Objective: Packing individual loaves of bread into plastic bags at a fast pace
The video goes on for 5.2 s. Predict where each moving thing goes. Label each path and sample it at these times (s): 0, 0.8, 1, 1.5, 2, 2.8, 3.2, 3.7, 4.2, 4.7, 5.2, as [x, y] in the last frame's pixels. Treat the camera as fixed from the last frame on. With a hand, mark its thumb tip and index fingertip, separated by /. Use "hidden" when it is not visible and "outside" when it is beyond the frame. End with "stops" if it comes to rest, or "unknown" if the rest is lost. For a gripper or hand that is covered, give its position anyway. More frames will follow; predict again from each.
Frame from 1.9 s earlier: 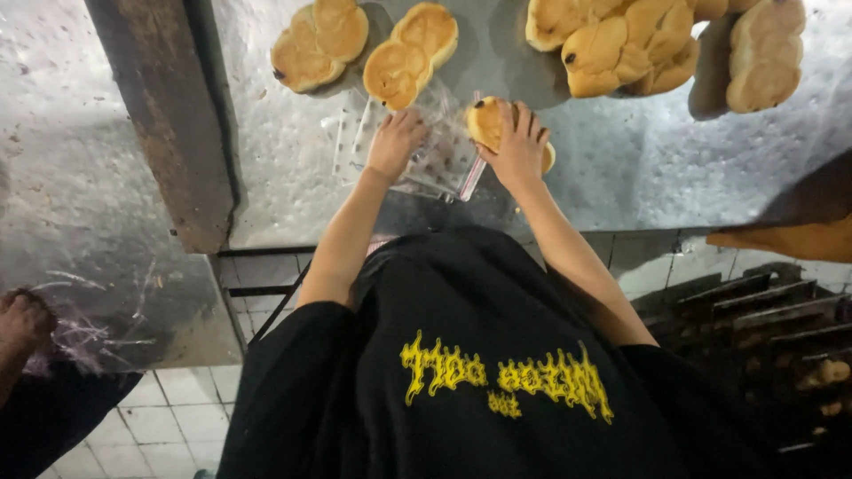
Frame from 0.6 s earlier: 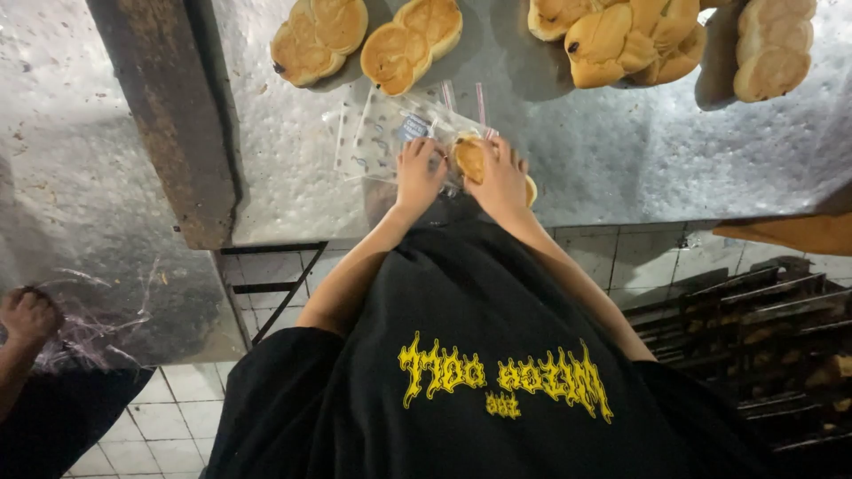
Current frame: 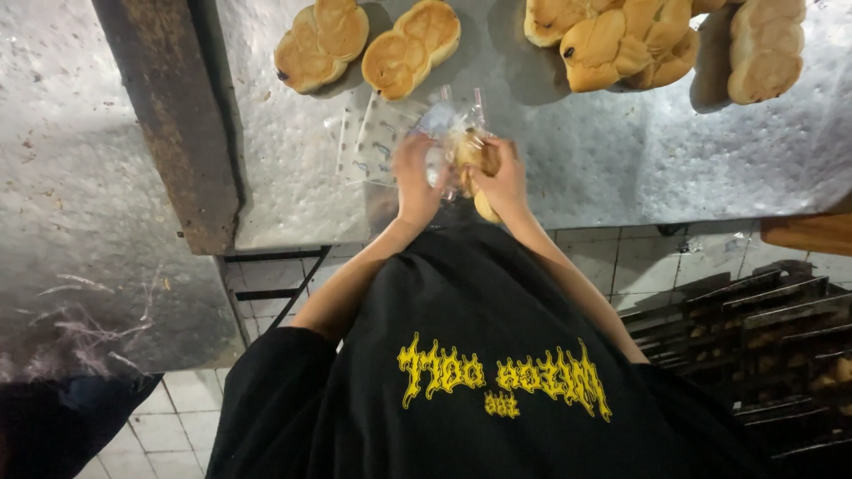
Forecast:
braided bread loaf: [479, 173] [486, 152] [479, 161] [451, 124] [420, 88] [416, 125] [355, 110] [369, 109] [501, 103] [502, 98] [503, 148]
clear printed plastic bag: [443, 130] [453, 104] [439, 79] [419, 84] [399, 74] [413, 125] [353, 114] [366, 121] [326, 319] hidden hidden
left hand: [447, 163]/[435, 143] [475, 152]/[474, 152] [439, 150]/[437, 132] [445, 125]/[454, 112] [459, 108]/[446, 93] [413, 152]/[404, 157] [126, 115]/[126, 87] [355, 163]/[335, 101] [311, 333]/[299, 312] [453, 170]/[457, 150] [455, 153]/[453, 154]
right hand: [469, 169]/[483, 140] [497, 125]/[502, 112] [488, 138]/[492, 118] [454, 148]/[476, 116] [445, 151]/[475, 99] [449, 166]/[448, 127] [437, 82]/[436, 58] [388, 99]/[386, 72] [528, 133]/[549, 107] [490, 126]/[517, 78] [488, 162]/[518, 120]

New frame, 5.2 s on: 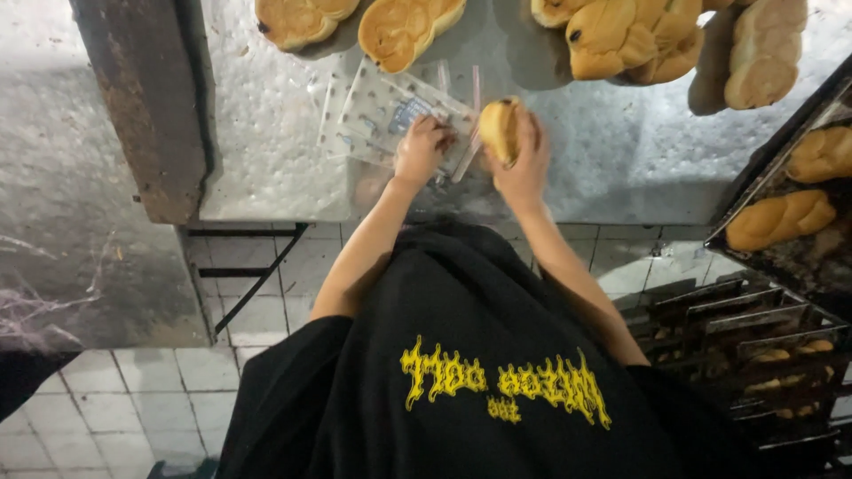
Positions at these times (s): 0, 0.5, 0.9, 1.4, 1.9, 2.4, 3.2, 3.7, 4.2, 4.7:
braided bread loaf: [505, 134] [509, 166] [500, 159] [473, 168] [447, 148] [425, 115] [408, 78] [331, 109] hidden hidden
braided bread loaf: [409, 24] [409, 24] [409, 24] [409, 24] [409, 24] [409, 24] [409, 24] [409, 24] [474, 66] [523, 117]
clear printed plastic bag: [414, 120] [415, 126] [414, 129] [417, 132] [409, 100] [400, 98] [390, 70] [327, 107] hidden hidden
left hand: [451, 138]/[448, 138] [448, 142]/[449, 137] [463, 149]/[459, 143] [454, 131]/[436, 113] [414, 121]/[439, 104] [394, 92]/[427, 83] [420, 78]/[423, 70] [293, 130]/[291, 141] [333, 137]/[327, 121] [458, 146]/[451, 142]
right hand: [486, 148]/[521, 106] [489, 180]/[486, 143] [477, 167]/[487, 120] [465, 175]/[490, 129] [447, 161]/[475, 125] [448, 149]/[472, 118] [433, 124]/[450, 89] [470, 48]/[466, 55] [490, 65]/[498, 35] [494, 145]/[533, 98]

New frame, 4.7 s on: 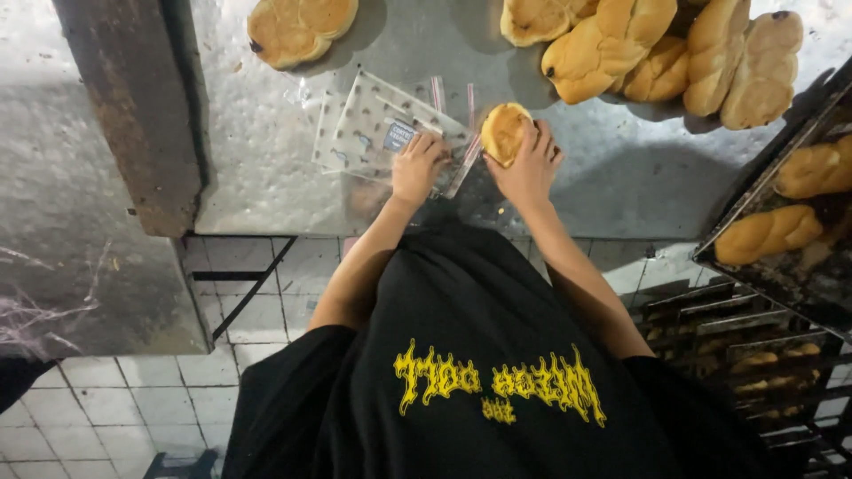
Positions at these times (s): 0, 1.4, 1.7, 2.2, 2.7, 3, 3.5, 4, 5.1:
braided bread loaf: [514, 138] [428, 140] [407, 123] [336, 104] hidden hidden hidden hidden hidden
braided bread loaf: [302, 25] [302, 25] [302, 25] [302, 25] [304, 26] [396, 40] [514, 129] [503, 165] [435, 123]
clear printed plastic bag: [405, 134] [400, 94] [391, 101] [338, 100] hidden hidden hidden hidden hidden
clear printed plastic bag: hidden hidden hidden hidden [405, 139] [408, 133] [408, 134] [404, 132] [410, 99]
left hand: [449, 161]/[443, 157] [420, 124]/[428, 118] [378, 111]/[404, 99] [341, 108]/[366, 95] [162, 148]/[159, 116] [441, 164]/[440, 143] [445, 157]/[444, 149] [444, 150]/[439, 146] [442, 116]/[439, 104]
right hand: [485, 161]/[524, 117] [431, 167]/[451, 122] [407, 172]/[436, 118] [426, 153]/[426, 104] [333, 71]/outside [400, 80]/[399, 13] [487, 149]/[523, 104] [478, 174]/[490, 138] [447, 149]/[465, 116]

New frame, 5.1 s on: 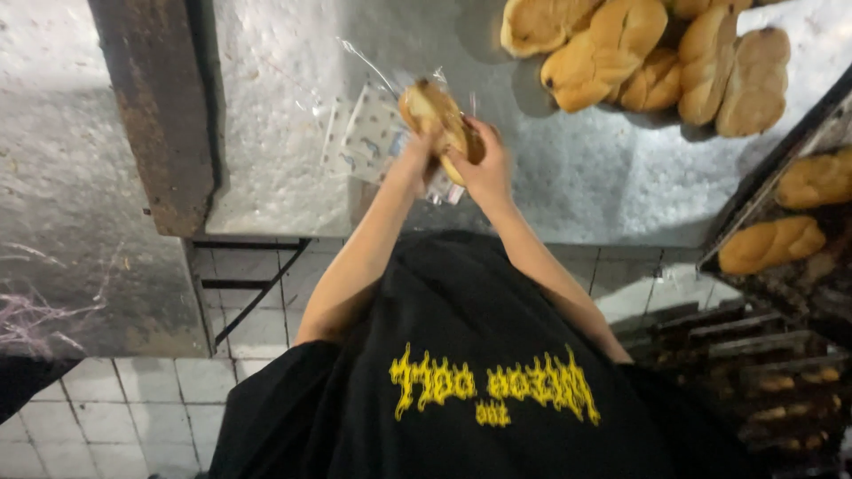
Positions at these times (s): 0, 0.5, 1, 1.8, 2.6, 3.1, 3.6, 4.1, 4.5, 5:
braided bread loaf: [439, 128] [444, 120] [454, 118] [423, 90] hidden hidden hidden hidden hidden hidden
braided bread loaf: [603, 53] [603, 53] [603, 53] [603, 53] [604, 56] [535, 138] [521, 151] [502, 178] [481, 185] [483, 179]
clear printed plastic bag: [415, 104] [433, 104] [441, 87] [418, 81] hidden hidden hidden hidden hidden hidden
clear printed plastic bag: hidden hidden hidden [406, 142] [406, 142] [415, 144] [414, 139] [429, 142] [452, 131] [461, 125]
left hand: [446, 120]/[443, 111] [439, 118]/[432, 106] [442, 125]/[440, 128] [476, 127]/[458, 107] [69, 134]/[74, 63] [453, 170]/[457, 156] [449, 154]/[446, 152] [452, 160]/[452, 157] [445, 144]/[424, 126] [455, 159]/[456, 154]
right hand: [449, 150]/[467, 120] [457, 138]/[481, 114] [468, 129]/[478, 112] [458, 142]/[473, 115] [590, 70]/[637, 64] [510, 174]/[528, 137] [492, 156]/[507, 114] [465, 186]/[479, 146] [463, 171]/[483, 142] [461, 156]/[492, 134]

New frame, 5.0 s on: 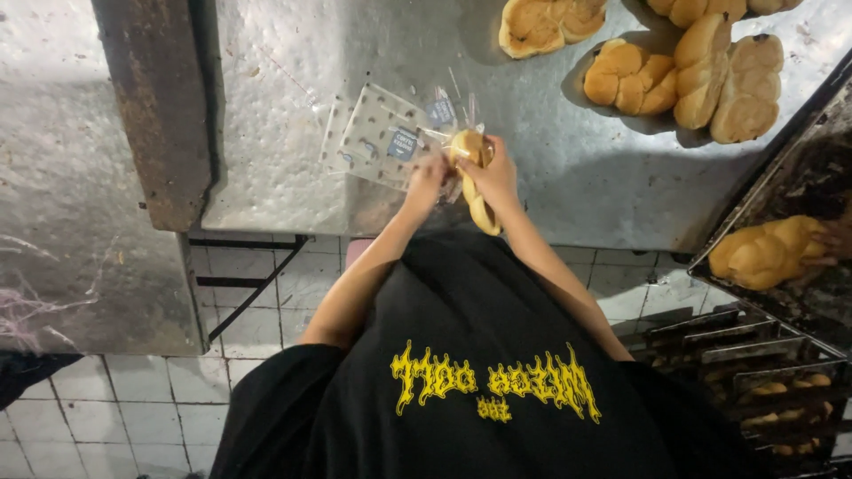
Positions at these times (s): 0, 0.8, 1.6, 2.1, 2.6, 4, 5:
braided bread loaf: [475, 181] [447, 148] [437, 130] [412, 121] hidden hidden hidden
braided bread loaf: hidden hidden [521, 186] [521, 186] [498, 183] [466, 178] [461, 169]
clear printed plastic bag: [453, 126] [441, 130] [431, 119] [409, 115] hidden hidden hidden
clear printed plastic bag: [394, 141] [394, 141] [394, 141] [394, 141] [394, 141] [443, 132] [450, 123]
left hand: [448, 161]/[449, 157] [453, 145]/[453, 132] [432, 126]/[453, 128] [427, 134]/[443, 140] [359, 129]/[364, 114] [440, 151]/[433, 143] [441, 137]/[429, 118]
right hand: [454, 158]/[484, 137] [455, 165]/[468, 142] [449, 154]/[468, 133] [451, 158]/[457, 145] [517, 174]/[533, 150] [451, 174]/[470, 143] [446, 156]/[468, 130]

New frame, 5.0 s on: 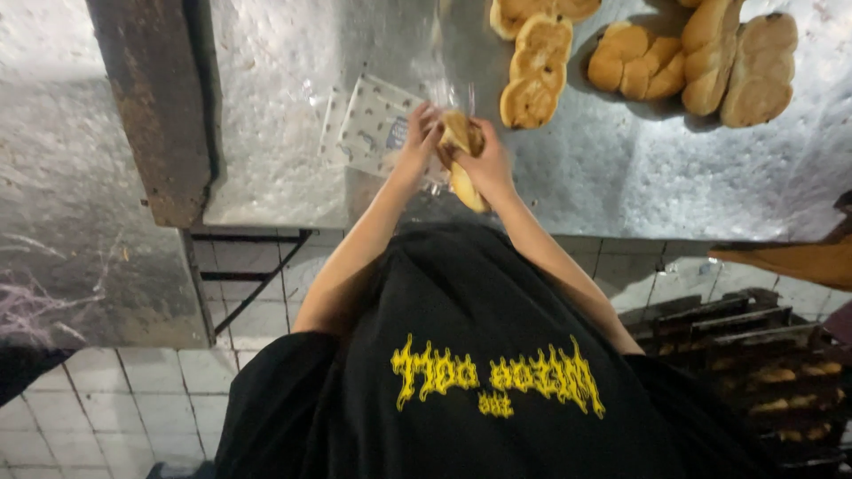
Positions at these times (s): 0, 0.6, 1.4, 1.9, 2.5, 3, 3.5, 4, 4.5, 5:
braided bread loaf: [463, 160] [444, 138] [438, 106] [377, 99] outside outside [364, 82] [305, 74] hidden hidden
braided bread loaf: [537, 72] [537, 72] [537, 72] [537, 72] [530, 134] [532, 168] [535, 125] [530, 136] [518, 132] [507, 162]
clear printed plastic bag: [450, 113] [413, 103] [433, 100] [376, 90] outside outside [359, 79] [302, 74] hidden hidden
clear printed plastic bag: hidden hidden [388, 173] [388, 173] [388, 173] [388, 173] [388, 173] [388, 173] [388, 173] [399, 151]
left hand: [443, 127]/[430, 108] [413, 108]/[423, 96] [454, 114]/[460, 108] [366, 107]/[365, 122] outside outside [369, 97]/[315, 66] [318, 96]/[320, 110] [382, 132]/[393, 130] [450, 167]/[453, 157]
right hand: [448, 147]/[470, 120] [444, 155]/[460, 116] [453, 142]/[466, 107] [495, 114]/[493, 101] [502, 145]/[564, 113] [507, 176]/[567, 148] [510, 136]/[569, 102] [509, 154]/[555, 107] [495, 149]/[528, 100] [484, 178]/[503, 132]

